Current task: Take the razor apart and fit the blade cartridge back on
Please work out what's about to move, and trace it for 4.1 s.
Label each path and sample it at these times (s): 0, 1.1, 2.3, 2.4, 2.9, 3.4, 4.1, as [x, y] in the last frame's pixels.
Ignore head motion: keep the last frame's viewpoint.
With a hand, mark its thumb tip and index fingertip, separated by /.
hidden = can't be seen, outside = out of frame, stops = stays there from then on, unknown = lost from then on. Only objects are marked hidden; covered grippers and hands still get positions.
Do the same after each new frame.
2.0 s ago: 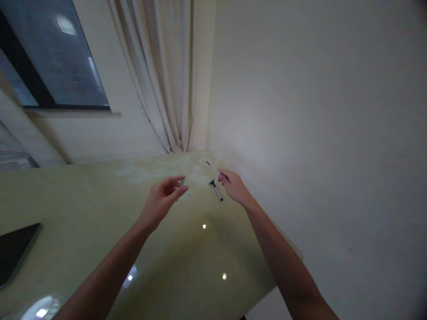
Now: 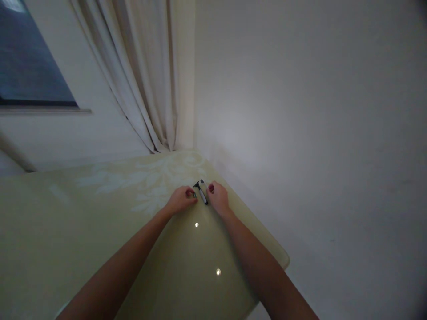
black and silver razor handle: [203, 196] [198, 193] [132, 217] [132, 217] [132, 217] [138, 209] [147, 192]
white toothbrush with dark bristles: [209, 188] [201, 195] [133, 209] [133, 208] [128, 210] stops
razor blade cartridge: [194, 196] [175, 207] [118, 216] stops
razor blade cartridge: [197, 184] [192, 184] [131, 201] [131, 201] [133, 197] [135, 193] [133, 174]
left hand: [195, 200]/[194, 194] [177, 209]/[175, 202] [126, 206]/[124, 203] [128, 202]/[125, 199] [131, 201]/[132, 202] [135, 188]/[137, 190] [136, 184]/[129, 160]
right hand: [208, 190]/[207, 190] [199, 196]/[201, 197] [138, 210]/[145, 212] [138, 210]/[144, 211] [143, 195]/[144, 195] [137, 198]/[141, 193] [139, 190]/[140, 192]

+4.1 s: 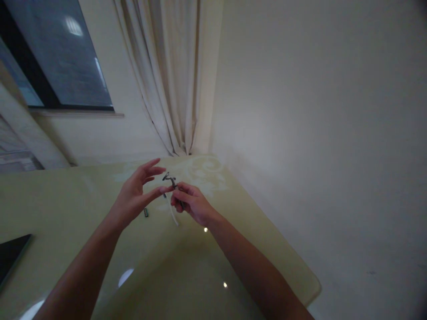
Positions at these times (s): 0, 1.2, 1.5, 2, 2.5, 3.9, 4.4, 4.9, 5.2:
black and silver razor handle: [178, 195] [192, 196] [193, 196] [192, 198] [193, 197] [212, 184] [217, 181] stops
razor blade cartridge: [166, 176] [175, 197] [176, 199] [175, 194] [177, 196] [203, 199] [210, 199] [216, 199] [216, 199]
left hand: [169, 186]/[162, 162] [183, 208]/[184, 188] [184, 210]/[185, 189] [181, 205]/[183, 186] [183, 206]/[184, 185] [208, 207]/[203, 199] unknown
right hand: [171, 191]/[170, 193] [184, 194]/[194, 207] [184, 197]/[197, 207] [185, 193]/[187, 209] [185, 192]/[195, 203] [206, 172]/[209, 189] [210, 167]/[210, 183] [210, 167]/[210, 183] [207, 168]/[208, 184]

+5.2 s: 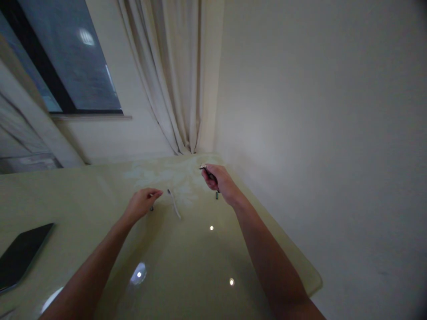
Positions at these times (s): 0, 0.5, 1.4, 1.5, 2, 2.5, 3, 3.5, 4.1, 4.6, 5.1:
black and silver razor handle: [211, 176] [204, 183] [206, 182] [203, 184] [199, 189] [196, 191] [196, 189] [191, 194] [186, 196] stops
razor blade cartridge: [151, 208] [149, 206] [153, 180] [153, 179] [146, 176] [150, 172] [151, 175] [135, 166] hidden hidden [132, 165]
left hand: [165, 193]/[164, 197] [155, 211]/[154, 204] [184, 190]/[182, 175] [184, 191]/[183, 177] [182, 196]/[180, 180] [182, 199]/[181, 179] [184, 198]/[181, 183] [171, 192]/[177, 180] [171, 194]/[177, 179] [171, 193]/[176, 179] [175, 195]/[176, 180]
right hand: [205, 165]/[206, 180] [198, 171]/[199, 187] [188, 180]/[190, 187] [185, 181]/[186, 189] [181, 186]/[183, 191] [181, 187]/[180, 194] [182, 182]/[182, 192] [186, 182]/[184, 201] [180, 184]/[179, 204] [179, 184]/[185, 203] [180, 187]/[186, 205]

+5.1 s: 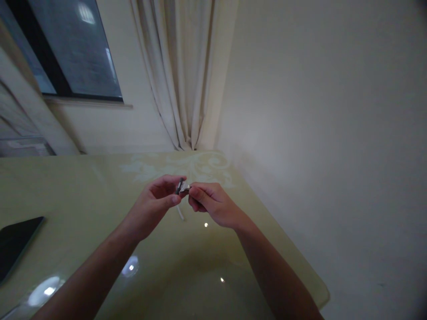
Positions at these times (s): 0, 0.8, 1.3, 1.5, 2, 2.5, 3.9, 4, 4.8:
black and silver razor handle: [195, 196] [197, 193] [197, 190] [198, 189] [199, 189] [199, 190] [200, 188] [200, 189] [238, 189]
razor blade cartridge: [179, 187] [179, 189] [179, 187] [180, 185] [181, 186] [180, 188] [182, 186] [182, 186] [228, 182]
left hand: [183, 197]/[183, 180] [184, 200]/[179, 184] [183, 199]/[182, 180] [183, 196]/[184, 175] [185, 195]/[183, 177] [185, 198]/[181, 180] [187, 196]/[184, 180] [187, 195]/[185, 181] [168, 206]/[177, 204]
right hand: [189, 188]/[193, 208] [187, 189]/[196, 208] [186, 187]/[194, 205] [185, 188]/[186, 201] [185, 188]/[187, 201] [183, 190]/[185, 202] [185, 188]/[188, 199] [185, 188]/[190, 200] [230, 185]/[231, 189]

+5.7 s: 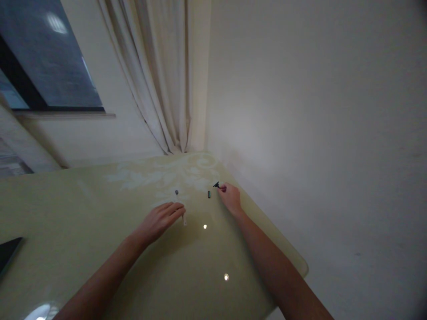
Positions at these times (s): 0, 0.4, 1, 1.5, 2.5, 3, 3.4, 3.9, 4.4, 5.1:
white toothbrush with dark bristles: [181, 207] [186, 209] [217, 193] [224, 191] [174, 174] [177, 174] [179, 172] [178, 175] [174, 173] [171, 177]
razor blade cartridge: [209, 194] [209, 194] [209, 194] [207, 194] [162, 181] [166, 184] [165, 178] [168, 182] [159, 177] [153, 178]
left hand: [174, 213]/[186, 212] [180, 221]/[194, 218] [205, 204]/[211, 202] [207, 198]/[206, 192] [168, 185]/[159, 178] [165, 185]/[164, 183] [163, 181]/[161, 180] [171, 187]/[166, 175] [162, 182]/[159, 172] [155, 181]/[153, 171]
right hand: [218, 189]/[218, 190] [217, 190]/[217, 191] [211, 183]/[211, 194] [221, 178]/[218, 189] [164, 180]/[167, 183] [168, 181]/[171, 187] [170, 174]/[170, 180] [167, 176]/[172, 181] [173, 171]/[164, 180] [172, 178]/[167, 181]

